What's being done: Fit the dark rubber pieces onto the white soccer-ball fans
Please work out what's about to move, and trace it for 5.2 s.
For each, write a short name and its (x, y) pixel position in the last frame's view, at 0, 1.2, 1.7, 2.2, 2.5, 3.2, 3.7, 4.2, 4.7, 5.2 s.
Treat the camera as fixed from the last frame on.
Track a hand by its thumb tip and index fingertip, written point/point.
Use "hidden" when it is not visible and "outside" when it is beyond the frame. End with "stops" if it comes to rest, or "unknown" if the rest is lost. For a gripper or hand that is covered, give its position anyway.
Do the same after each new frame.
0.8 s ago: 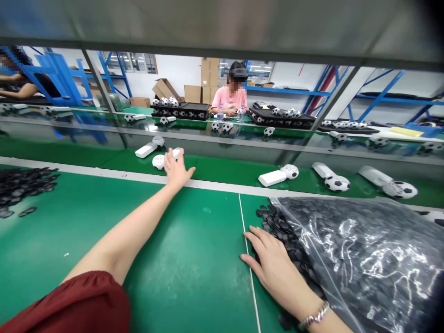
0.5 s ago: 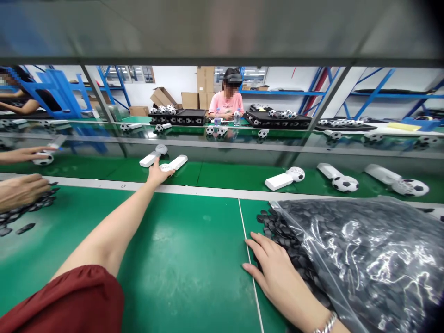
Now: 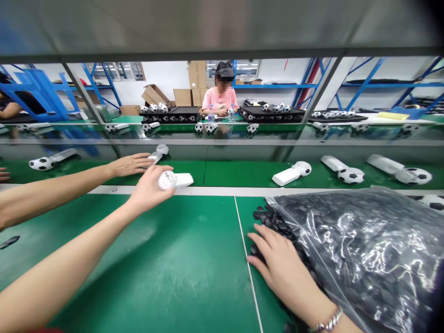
white soccer-ball fan: (171, 180) (223, 287) (225, 251) (225, 252) (226, 252) (222, 256) stops
dark rubber piece: hidden (249, 256) (229, 273) (226, 270) (227, 269) (216, 268) (212, 265) (206, 260) stops
dark rubber piece: hidden hidden hidden hidden hidden hidden (238, 265) (229, 271) (225, 272) (223, 272)
left hand: (173, 188)/(172, 171) (216, 307)/(225, 270) (225, 271)/(226, 232) (229, 273)/(228, 232) (229, 273)/(229, 236) (206, 256)/(231, 236) (206, 249)/(230, 234) (224, 282)/(228, 232) (233, 290)/(230, 236) (228, 282)/(229, 242)
right hand: (252, 255)/(249, 237) (253, 250)/(248, 251) (242, 274)/(230, 273) (234, 270)/(231, 243) (233, 269)/(231, 241) (250, 237)/(249, 232) (243, 267)/(238, 267) (236, 274)/(230, 272) (229, 275)/(230, 279) (226, 276)/(231, 247)

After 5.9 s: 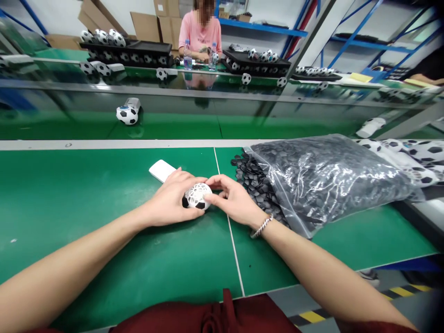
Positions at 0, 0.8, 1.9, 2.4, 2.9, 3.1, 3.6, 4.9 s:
white soccer-ball fan: (197, 195) (199, 199) (198, 197) (198, 196) (199, 198) (197, 197) (185, 177) (196, 200)
dark rubber piece: (201, 205) (190, 209) (188, 207) hidden hidden hidden hidden hidden
dark rubber piece: hidden (224, 194) (203, 209) (202, 205) (203, 208) (198, 209) (179, 187) (185, 209)
dark rubber piece: hidden hidden hidden hidden hidden hidden (206, 187) (202, 208)
left hand: (206, 212)/(210, 182) (196, 216)/(214, 189) (206, 216)/(211, 193) (203, 213)/(211, 195) (207, 217)/(211, 195) (201, 217)/(210, 192) (186, 191)/(192, 174) (188, 216)/(208, 199)
right hand: (206, 197)/(207, 185) (225, 191)/(223, 189) (206, 207)/(206, 208) (204, 200)/(212, 200) (219, 185)/(216, 182) (221, 186)/(218, 183) (212, 188)/(206, 181) (207, 206)/(203, 209)

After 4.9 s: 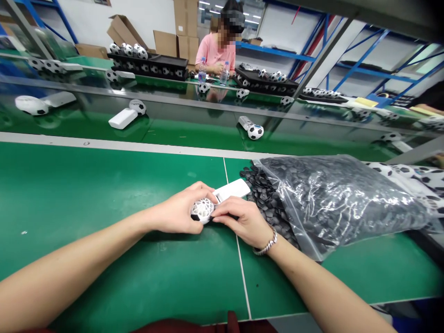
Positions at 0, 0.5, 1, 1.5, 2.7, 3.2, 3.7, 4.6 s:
white soccer-ball fan: (205, 208) (206, 206) (204, 207) (203, 129) (225, 131) stops
white soccer-ball fan: (40, 104) (40, 104) (40, 104) (40, 104) (111, 108) (140, 110) (170, 160) (218, 192)
left hand: (197, 224)/(219, 209) (209, 219)/(218, 205) (210, 219)/(217, 206) (205, 142)/(201, 130) (113, 111)/(105, 105) (150, 123)/(141, 113) (158, 161)/(179, 155) (214, 211)/(219, 177)
right hand: (216, 216)/(213, 218) (213, 215)/(215, 214) (211, 213)/(219, 211) (227, 206)/(225, 193) unknown

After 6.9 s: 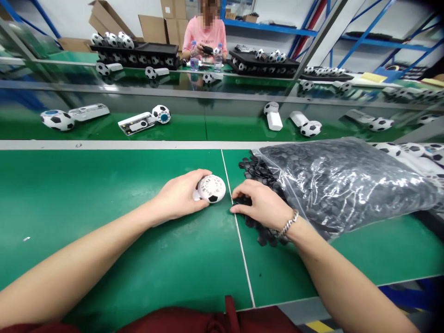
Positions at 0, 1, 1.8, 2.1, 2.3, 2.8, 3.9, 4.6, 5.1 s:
white soccer-ball fan: (210, 189) (205, 192) (207, 191) (206, 192) (207, 191) (205, 189) (205, 198) (206, 196) (208, 196)
dark rubber piece: (213, 198) (197, 198) (198, 197) (197, 199) (197, 198) (195, 195) hidden hidden hidden
dark rubber piece: hidden (230, 201) (220, 200) (215, 201) (214, 200) (213, 198) (198, 206) stops
dark rubber piece: hidden hidden hidden hidden hidden hidden (223, 199) (214, 206) (215, 205)
left hand: (206, 201)/(213, 175) (189, 191)/(215, 177) (217, 203)/(218, 189) (216, 212)/(213, 180) (218, 207)/(214, 180) (216, 203)/(214, 180) (198, 212)/(224, 194) (214, 210)/(223, 195) (217, 213)/(223, 195)
right hand: (229, 206)/(232, 199) (234, 197)/(234, 201) (226, 201)/(222, 201) (220, 200)/(219, 201) (217, 201)/(219, 202) (214, 200)/(220, 197) (226, 202)/(220, 201) (217, 205)/(219, 205) (233, 201)/(238, 197)

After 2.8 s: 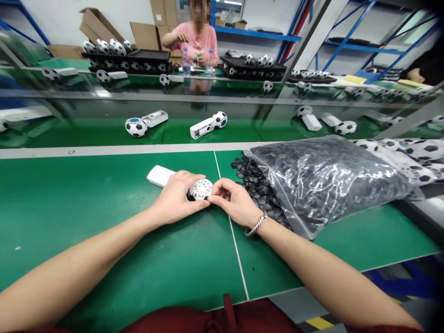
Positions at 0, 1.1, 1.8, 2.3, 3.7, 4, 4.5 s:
dark rubber piece: (207, 198) (193, 206) (193, 206) (194, 206) hidden hidden hidden
dark rubber piece: hidden (216, 198) (208, 205) (208, 204) (187, 200) (186, 202) (190, 203)
dark rubber piece: hidden hidden hidden hidden (221, 200) (213, 202) (206, 205)
left hand: (210, 203)/(208, 181) (193, 212)/(217, 193) (208, 210)/(216, 194) (211, 212)/(216, 195) (197, 208)/(207, 187) (196, 208)/(210, 190) (205, 208)/(210, 191)
right hand: (208, 199)/(213, 197) (219, 201)/(213, 200) (211, 204)/(213, 204) (227, 200)/(231, 196) (222, 202)/(222, 203) (217, 202)/(210, 202) (210, 204)/(208, 206)

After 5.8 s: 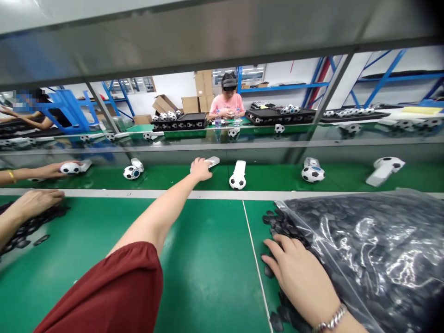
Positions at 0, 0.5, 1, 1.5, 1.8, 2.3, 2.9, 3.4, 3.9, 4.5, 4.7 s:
white soccer-ball fan: (205, 165) (205, 187) (213, 265) (235, 262) (237, 262) (237, 263) (237, 265) (236, 261) stops
dark rubber piece: hidden hidden (255, 251) (258, 251) (244, 274) (239, 272) (241, 273) (230, 270) (225, 266) (227, 262) (226, 261)
dark rubber piece: hidden hidden hidden hidden hidden hidden hidden (269, 261) (254, 259) (239, 275) (242, 271)
left hand: (215, 168)/(213, 163) (204, 201)/(211, 196) (194, 259)/(224, 257) (246, 288)/(228, 251) (248, 284)/(233, 249) (244, 277)/(238, 247) (244, 281)/(237, 248) (219, 255)/(240, 240) (220, 248)/(243, 240) (245, 288)/(243, 238) (247, 278)/(242, 239)
right hand: (269, 255)/(267, 244) (277, 257)/(275, 260) (260, 253)/(253, 254) (259, 254)/(256, 248) (253, 273)/(242, 273) (243, 274)/(239, 246) (250, 264)/(247, 247) (269, 265)/(269, 265) (260, 260)/(252, 260) (253, 276)/(238, 277) (247, 272)/(242, 268)

